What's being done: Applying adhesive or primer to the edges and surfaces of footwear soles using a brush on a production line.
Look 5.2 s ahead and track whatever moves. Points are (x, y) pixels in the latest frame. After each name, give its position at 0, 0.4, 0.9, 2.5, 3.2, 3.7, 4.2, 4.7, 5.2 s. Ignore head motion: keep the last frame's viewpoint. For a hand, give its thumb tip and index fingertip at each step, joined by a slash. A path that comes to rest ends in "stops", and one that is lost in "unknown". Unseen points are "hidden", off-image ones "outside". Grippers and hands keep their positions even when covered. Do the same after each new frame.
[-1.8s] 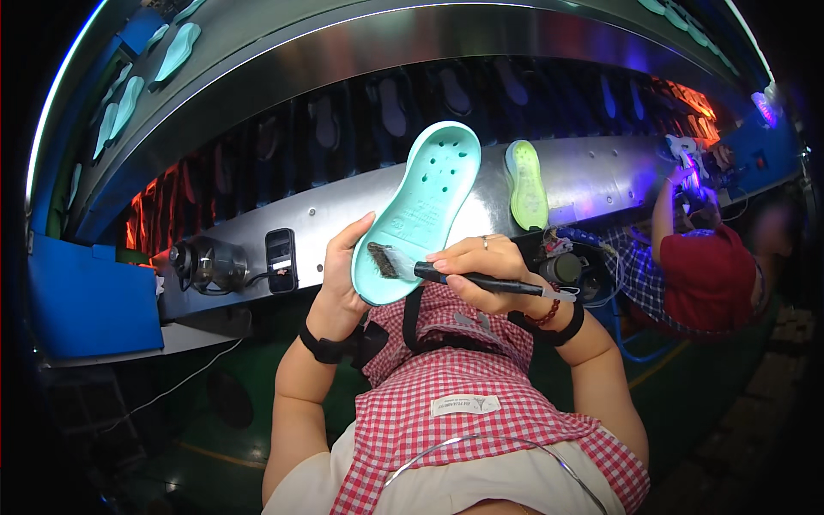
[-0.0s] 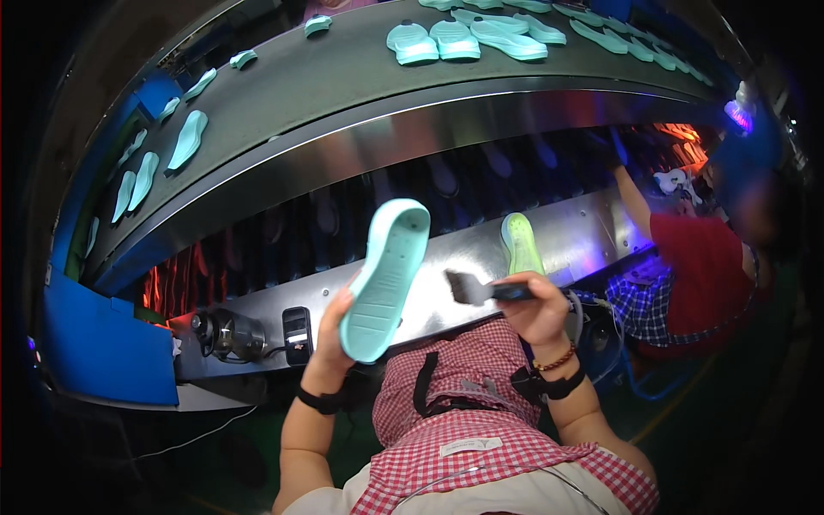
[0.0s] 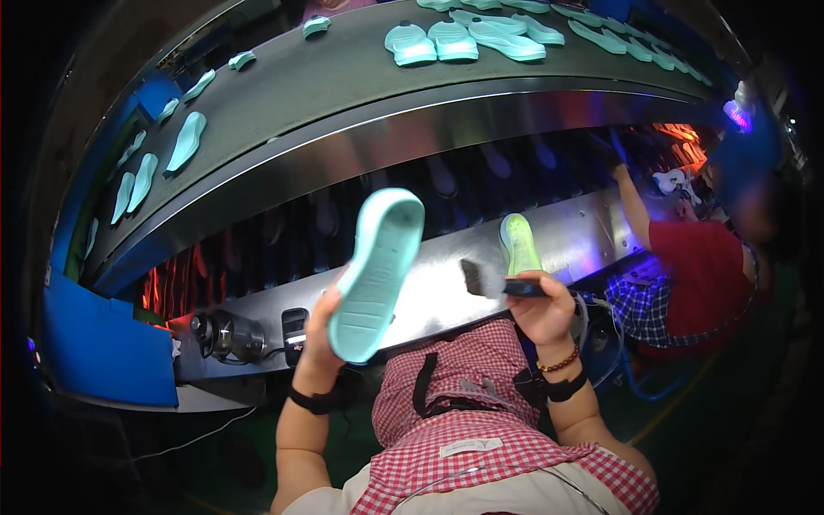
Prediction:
turquoise shoe sole: (377, 274) (239, 115) stops
turquoise shoe sole: (409, 45) (409, 45) (419, 40) (427, 311) (397, 300) (390, 294) (361, 280) (391, 258) (441, 288)
black-handled glue brush: (507, 286) (514, 283) (517, 295) (458, 276) (470, 316) (456, 312) (467, 302) (458, 312) (484, 338)
left hand: (334, 289)/(366, 265) (212, 128)/(247, 117) (403, 68)/(396, 32) (376, 296)/(439, 285) (348, 293)/(401, 274) (337, 290)/(392, 265) (296, 294)/(355, 248) (358, 291)/(402, 265) (400, 296)/(429, 293)
right hand: (550, 281)/(519, 273) (547, 284)/(523, 275) (520, 300)/(520, 287) (456, 279)/(449, 269) (455, 330)/(444, 317) (444, 328)/(434, 315) (458, 316)/(449, 301) (457, 320)/(448, 308) (479, 355)/(462, 347)

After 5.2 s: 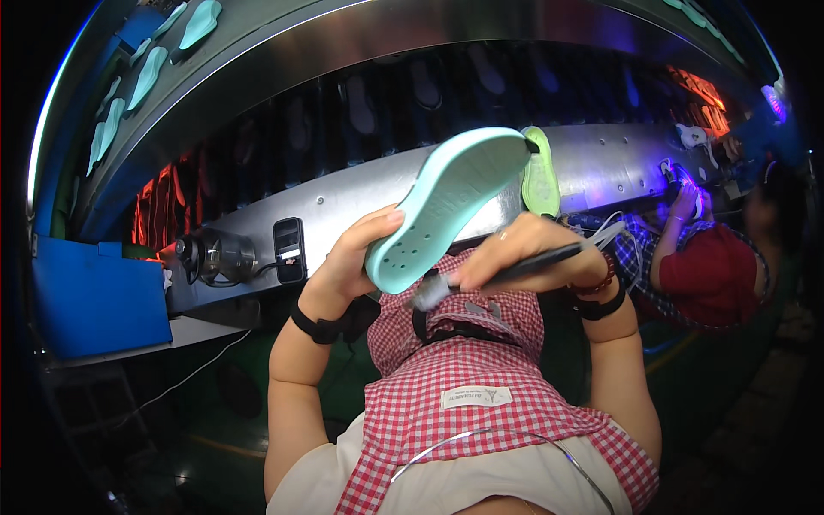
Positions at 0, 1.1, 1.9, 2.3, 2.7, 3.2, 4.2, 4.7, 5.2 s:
turquoise shoe sole: (447, 206) (370, 217) (365, 212) (348, 200) (371, 159) (376, 145) (443, 227) (418, 209) (435, 192)
black-handled glue brush: (496, 273) (489, 258) (460, 261) (487, 247) (461, 243) (473, 235) (514, 245) (513, 239) (471, 234)
left hand: (395, 213)/(430, 210) (330, 204)/(380, 182) (286, 215)/(356, 159) (258, 205)/(335, 149) (321, 197)/(376, 152) (328, 177)/(368, 142) (409, 207)/(430, 212) (382, 201)/(412, 197) (386, 201)/(421, 191)
right hand: (488, 293)/(468, 282) (482, 272)/(475, 250) (445, 276)/(434, 258) (474, 266)/(461, 249) (460, 247)/(449, 230) (460, 240)/(448, 222) (516, 262)/(497, 255) (508, 255)/(488, 239) (463, 238)/(453, 225)

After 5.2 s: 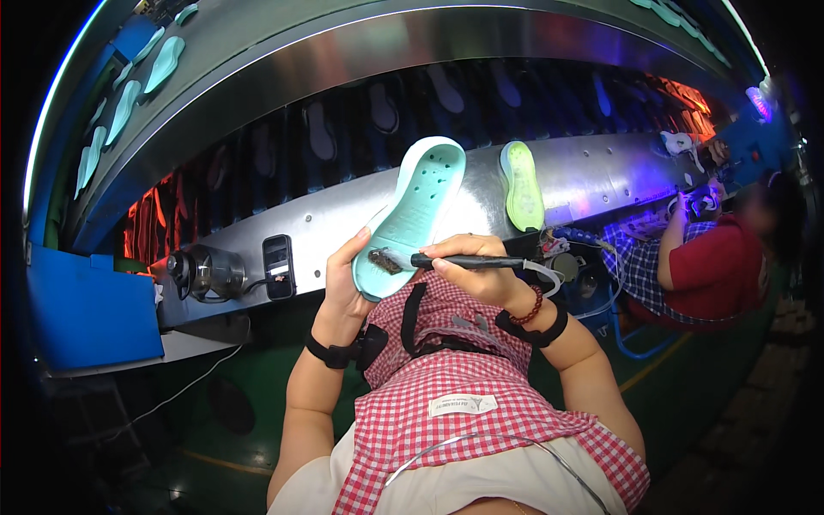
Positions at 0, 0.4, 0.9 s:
turquoise shoe sole: (411, 218) (403, 227) (392, 217)
black-handled glue brush: (445, 261) (474, 222) (434, 265)
right hand: (438, 265)/(428, 253) (464, 217)/(462, 204) (432, 262)/(418, 251)

